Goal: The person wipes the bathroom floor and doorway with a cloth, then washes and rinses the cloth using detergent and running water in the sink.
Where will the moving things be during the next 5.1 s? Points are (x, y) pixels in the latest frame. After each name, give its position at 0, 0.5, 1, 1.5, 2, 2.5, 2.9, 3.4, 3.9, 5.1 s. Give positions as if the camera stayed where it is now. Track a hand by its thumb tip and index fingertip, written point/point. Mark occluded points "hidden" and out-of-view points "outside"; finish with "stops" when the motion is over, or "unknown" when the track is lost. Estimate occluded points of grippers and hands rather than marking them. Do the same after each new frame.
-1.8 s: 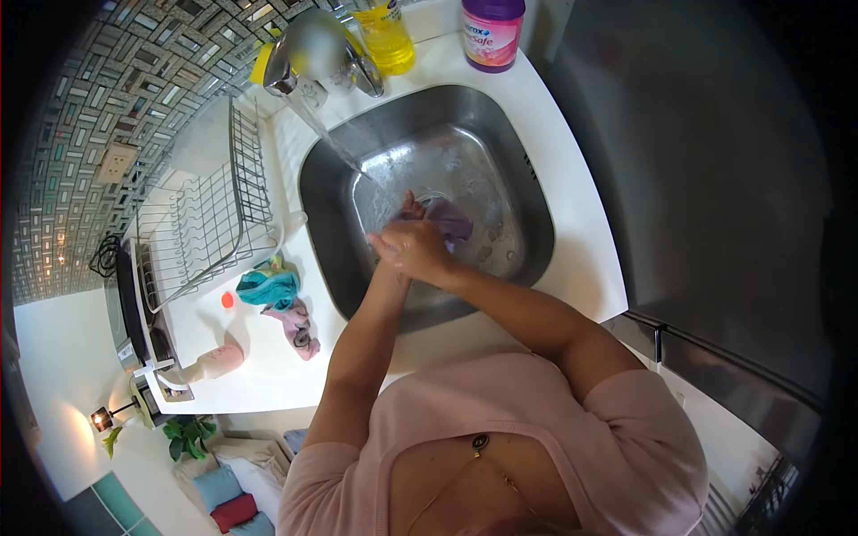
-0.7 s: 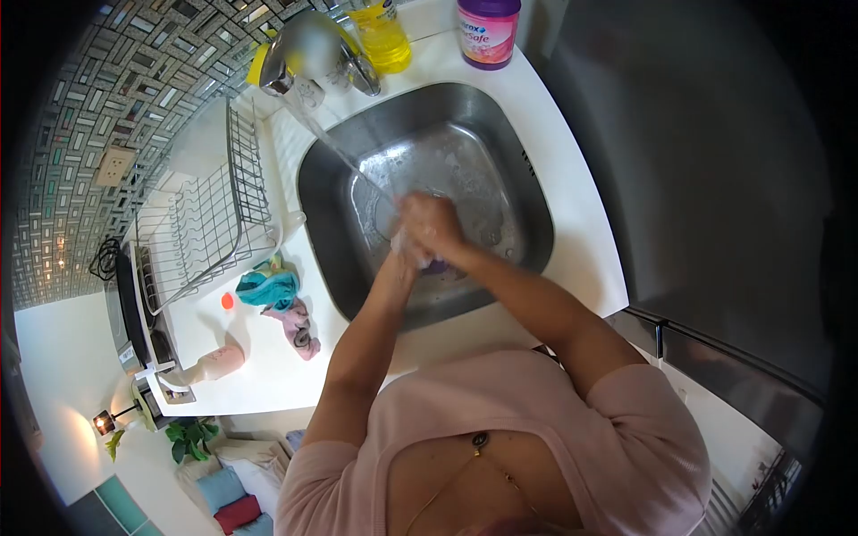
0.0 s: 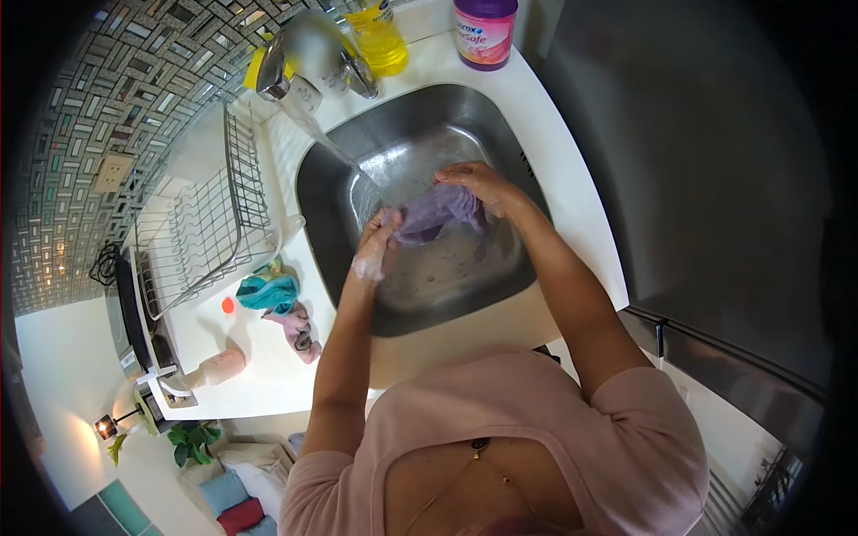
purple cloth: (436, 213) (449, 225) (399, 218) (392, 203) (410, 205) (392, 206) (380, 227) (378, 205) (387, 203) (403, 216)
left hand: (403, 210)/(415, 210) (404, 204)/(420, 202) (386, 182)/(382, 181) (369, 180)/(381, 181) (388, 190)/(381, 194) (382, 197)/(398, 195) (377, 204)/(393, 199) (366, 195)/(387, 189) (379, 196)/(390, 195) (364, 213)/(387, 211)
right hand: (432, 180)/(433, 187) (391, 209)/(403, 213) (382, 191)/(380, 179) (382, 166)/(391, 175) (394, 180)/(397, 180) (382, 196)/(394, 194) (354, 235)/(366, 233) (369, 201)/(375, 197) (380, 193)/(383, 201) (361, 213)/(375, 213)

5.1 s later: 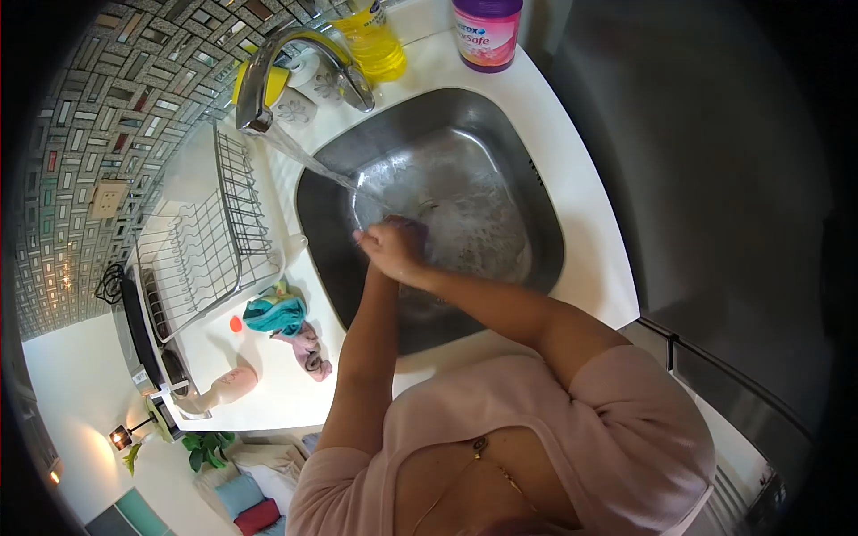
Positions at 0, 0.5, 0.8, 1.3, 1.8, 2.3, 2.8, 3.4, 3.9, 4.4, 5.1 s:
purple cloth: (409, 230) (394, 233) (390, 215) (394, 218) (383, 217) (404, 219) (392, 225) (392, 213) (384, 236) (387, 222) (388, 223)
left hand: (368, 229)/(392, 226) (384, 212)/(404, 207) (373, 204)/(389, 196) (367, 205)/(384, 198) (384, 196)/(392, 199) (402, 211)/(414, 212) (377, 196)/(389, 197) (372, 211)/(366, 200) (365, 200)/(387, 195) (375, 212)/(397, 211) (377, 203)/(399, 198)
right hand: (365, 229)/(380, 228) (385, 204)/(396, 212) (382, 207)/(391, 211) (401, 193)/(405, 198) (382, 208)/(387, 206) (409, 213)/(412, 202) (396, 211)/(397, 194) (390, 201)/(391, 190) (372, 207)/(382, 210) (372, 220)/(384, 210) (381, 201)/(387, 197)

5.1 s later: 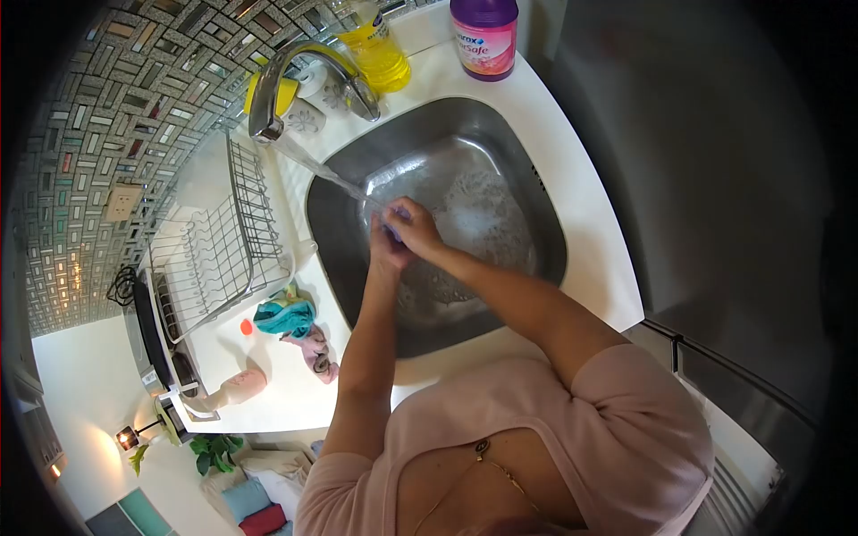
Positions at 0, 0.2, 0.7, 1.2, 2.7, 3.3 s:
purple cloth: (395, 229) (397, 226) (406, 236) (412, 223) (399, 230) (411, 242)
left hand: (384, 210)/(406, 205) (393, 213)/(396, 210) (406, 212)/(410, 216) (387, 207)/(390, 213) (384, 211)/(408, 208) (419, 218)/(416, 227)
right hand: (388, 208)/(394, 204) (405, 203)/(402, 205) (390, 230)/(387, 239) (418, 204)/(421, 199) (385, 208)/(398, 212) (390, 218)/(386, 236)

